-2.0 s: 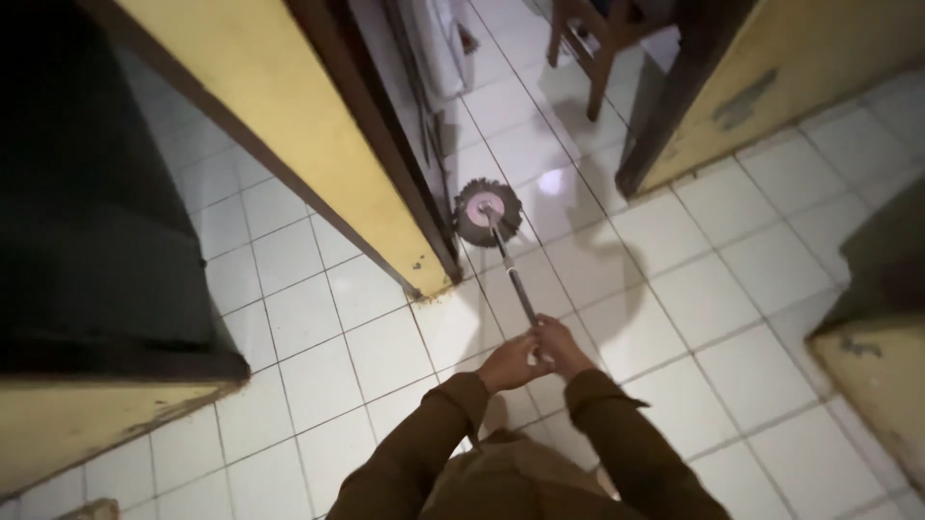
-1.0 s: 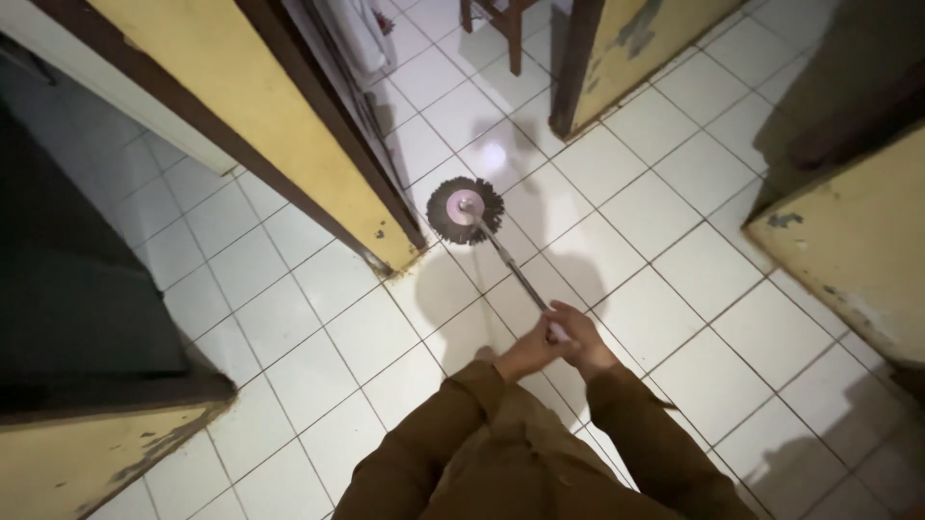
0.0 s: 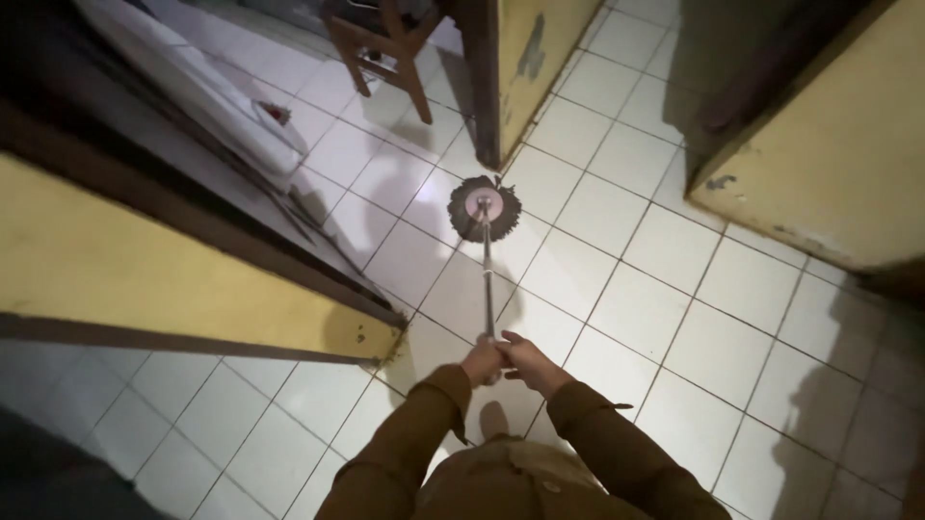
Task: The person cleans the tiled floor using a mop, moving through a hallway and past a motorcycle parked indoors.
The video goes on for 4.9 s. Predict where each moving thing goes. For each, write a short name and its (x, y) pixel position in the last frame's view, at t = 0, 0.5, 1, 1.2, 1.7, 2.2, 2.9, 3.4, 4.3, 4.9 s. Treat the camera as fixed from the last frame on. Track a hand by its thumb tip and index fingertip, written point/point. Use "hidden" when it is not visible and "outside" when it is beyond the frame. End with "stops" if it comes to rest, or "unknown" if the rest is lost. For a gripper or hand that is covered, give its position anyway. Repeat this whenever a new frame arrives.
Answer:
spin mop with round pink head and metal handle: (486, 240) (508, 263) (552, 241) (551, 244) (545, 251) (529, 255) (532, 254) (599, 362) (629, 227) (652, 223)
left hand: (504, 351)/(495, 344) (483, 411)/(467, 379) (549, 329)/(541, 321) (550, 346)/(551, 334) (529, 367)/(518, 335) (571, 407)/(571, 340) (583, 404)/(581, 329) outside/(692, 490) (644, 349)/(640, 319) (669, 325)/(667, 287)
right hand: (498, 345)/(501, 337) (515, 353)/(512, 355) (559, 333)/(540, 336) (546, 333)/(532, 334) (538, 338)/(543, 334) (556, 352)/(546, 358) (564, 339)/(556, 340) (674, 503)/(661, 489) (663, 337)/(664, 334) (661, 288)/(652, 291)

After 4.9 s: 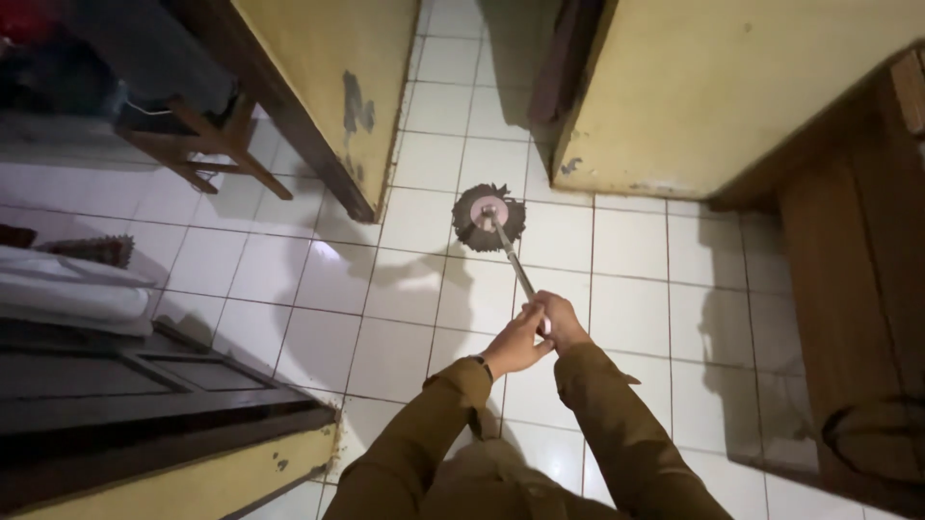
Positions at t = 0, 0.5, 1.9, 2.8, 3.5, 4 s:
spin mop with round pink head and metal handle: (507, 247) (554, 293) (575, 301) (596, 250) (625, 242) (705, 299)
left hand: (553, 343)/(542, 303) (623, 373)/(623, 355) (663, 435)/(645, 362) (620, 363)/(609, 319) (622, 356)/(615, 323) (718, 414)/(708, 374)
right hand: (541, 302)/(535, 308) (624, 348)/(612, 343) (665, 418)/(649, 381) (661, 343)/(656, 328) (642, 318)/(643, 315) (805, 465)/(796, 441)

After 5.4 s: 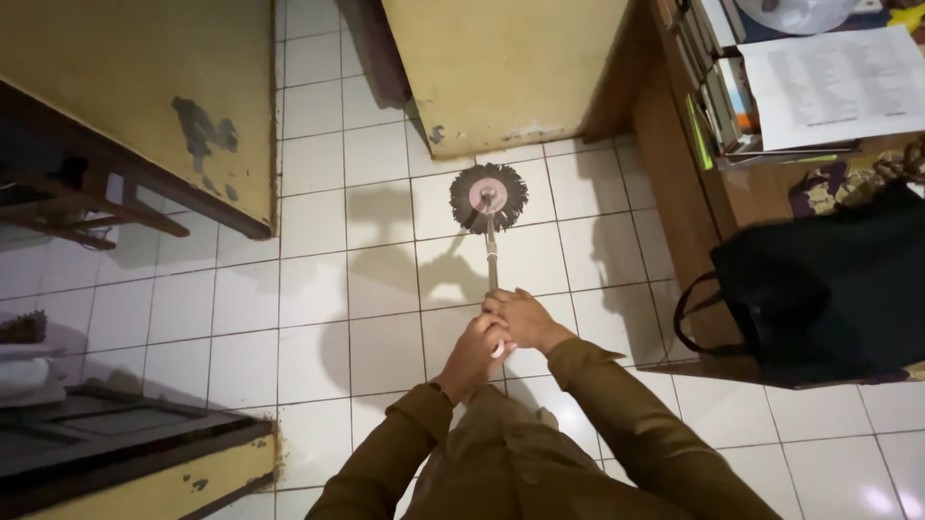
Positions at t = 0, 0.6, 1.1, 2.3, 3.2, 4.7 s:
spin mop with round pink head and metal handle: (490, 230) (510, 213) (525, 235) (571, 239) (611, 220) (371, 334)
left hand: (513, 347)/(508, 341) (522, 306)/(514, 301) (547, 345)/(536, 337) (567, 354)/(559, 345) (602, 326)/(595, 319) (394, 432)/(390, 441)
right hand: (495, 337)/(488, 317) (501, 290)/(500, 280) (521, 317)/(520, 307) (549, 325)/(549, 314) (590, 278)/(580, 276) (389, 391)/(385, 375)

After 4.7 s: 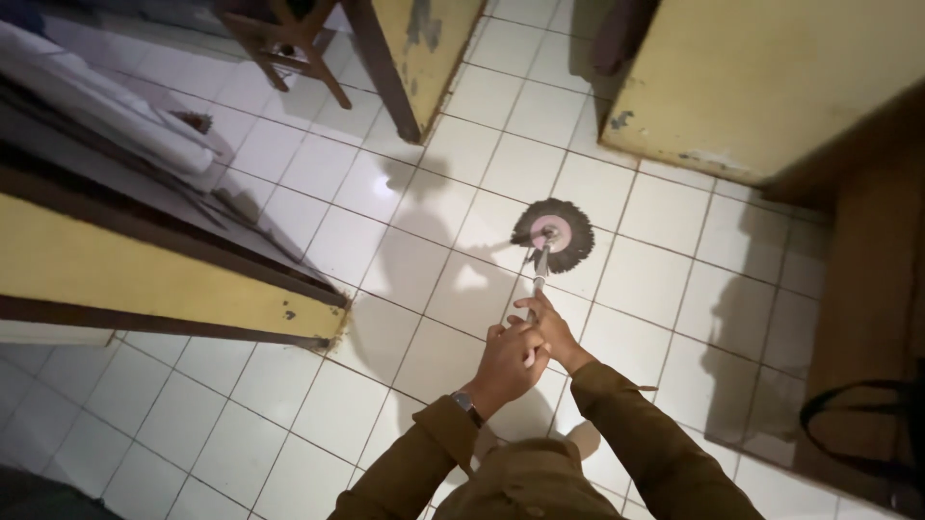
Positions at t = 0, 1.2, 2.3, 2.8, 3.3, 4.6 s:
spin mop with round pink head and metal handle: (543, 259) (448, 270) (420, 301) (581, 288) (701, 342) (681, 369)
left hand: (546, 351)/(537, 356) (477, 368)/(465, 373) (510, 410)/(498, 399) (617, 435)/(604, 421) (693, 459)/(678, 440) (636, 465)/(629, 455)
right hand: (518, 320)/(517, 305) (458, 319)/(453, 312) (458, 368)/(455, 353) (571, 370)/(579, 357) (652, 391)/(661, 384) (617, 405)/(625, 387)

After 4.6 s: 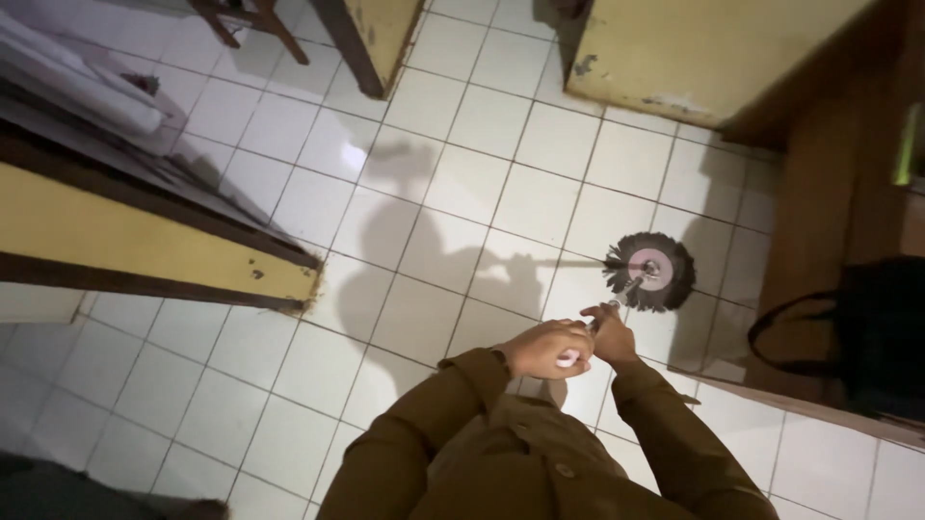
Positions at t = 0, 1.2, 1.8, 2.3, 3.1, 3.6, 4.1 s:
spin mop with round pink head and metal handle: (632, 286) (298, 267) (429, 285) (590, 319) (637, 374) (469, 338) (300, 321)
left hand: (587, 370)/(581, 362) (338, 373)/(330, 372) (435, 403)/(424, 395) (580, 449)/(570, 436) (590, 495)/(580, 480) (413, 470)/(404, 463) (321, 457)/(314, 454)
right hand: (576, 328)/(584, 312) (342, 335)/(341, 329) (426, 347)/(435, 339) (548, 369)/(561, 363) (580, 410)/(592, 408) (441, 383)/(451, 378) (322, 389)/(327, 381)

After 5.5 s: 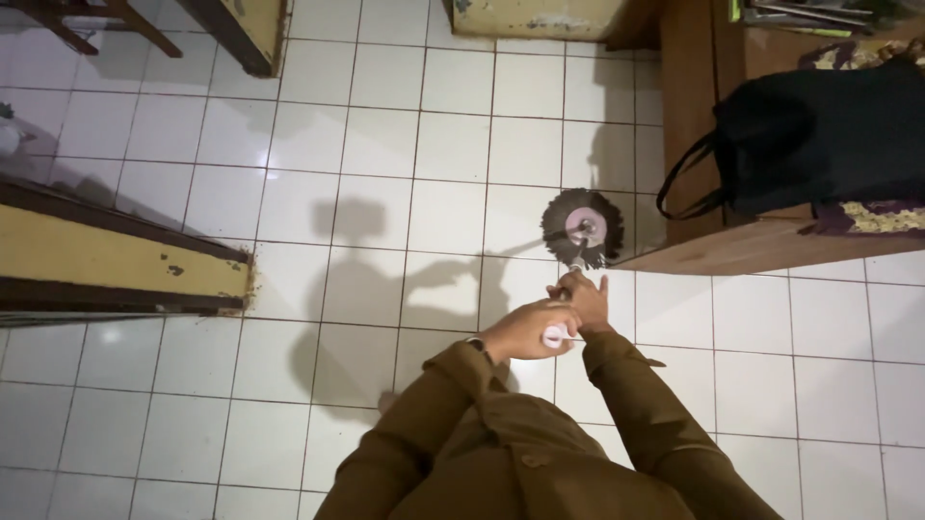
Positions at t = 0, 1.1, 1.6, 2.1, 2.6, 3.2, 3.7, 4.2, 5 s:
spin mop with round pink head and metal handle: (580, 251) (313, 344) (246, 345) (193, 445) (173, 461) (183, 501) outside outside outside
left hand: (573, 349)/(568, 336) (360, 472)/(349, 472) (334, 432)/(327, 434) (288, 473)/(280, 483) (285, 467)/(275, 474) (297, 478)/(288, 478) outside (295, 518)/(278, 519) outside
right hand: (547, 292)/(558, 289) (350, 396)/(341, 386) (329, 385)/(303, 367) (265, 434)/(258, 438) (294, 446)/(258, 448) (296, 464)/(274, 466) (269, 495)/(224, 491) (297, 507)/(279, 512) (227, 501)/(240, 492)

